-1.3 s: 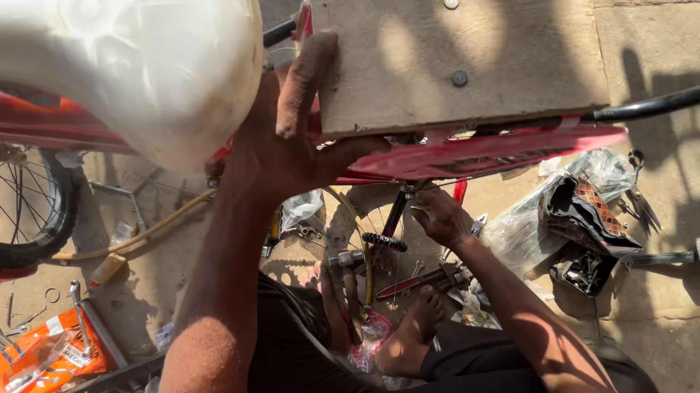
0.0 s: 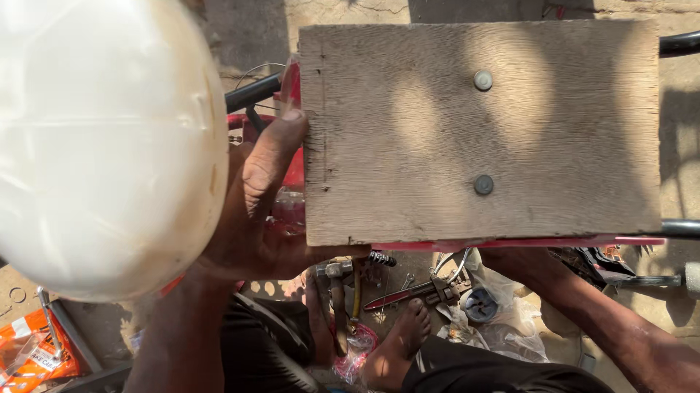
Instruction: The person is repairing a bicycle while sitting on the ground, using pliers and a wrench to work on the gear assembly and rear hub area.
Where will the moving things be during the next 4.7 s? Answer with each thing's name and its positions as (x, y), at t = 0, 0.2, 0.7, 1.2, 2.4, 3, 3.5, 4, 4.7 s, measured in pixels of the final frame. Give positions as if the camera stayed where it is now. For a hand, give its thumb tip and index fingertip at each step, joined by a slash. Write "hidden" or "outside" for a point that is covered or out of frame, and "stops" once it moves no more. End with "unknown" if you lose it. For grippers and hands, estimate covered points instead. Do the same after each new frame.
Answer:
silver spanner wrench: hidden hidden (473, 300) (479, 294) (457, 241) (462, 249) (467, 262) (488, 282) (488, 282)
left hand: (370, 229)/(310, 104) (368, 233)/(291, 118) (377, 234)/(320, 128) (377, 235)/(298, 126) (372, 213)/(286, 109) (377, 242)/(283, 143) (400, 250)/(323, 148) (356, 242)/(301, 158) (375, 232)/(299, 152)
right hand: (484, 238)/(477, 234) (454, 243)/(459, 228) (439, 245)/(454, 244) (568, 246)/(558, 246) (470, 208)/(478, 210) (467, 215)/(477, 218) (470, 243)/(479, 251) (381, 290)/(382, 299) (397, 282)/(404, 293)

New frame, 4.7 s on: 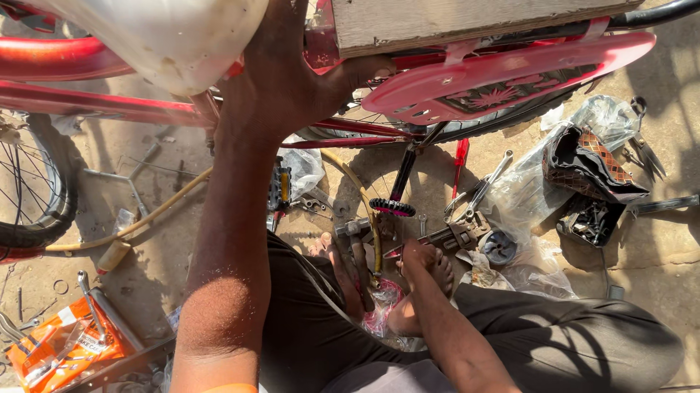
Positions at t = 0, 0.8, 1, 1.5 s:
red-handled pipe wrench: (440, 238) (474, 238) (615, 265) outside
left hand: (384, 76)/outside (379, 73)/outside (386, 77)/outside (380, 61)/outside
right hand: (409, 239)/(417, 250) (466, 243)/(457, 254) (578, 251)/(571, 259) (668, 301)/(642, 297)

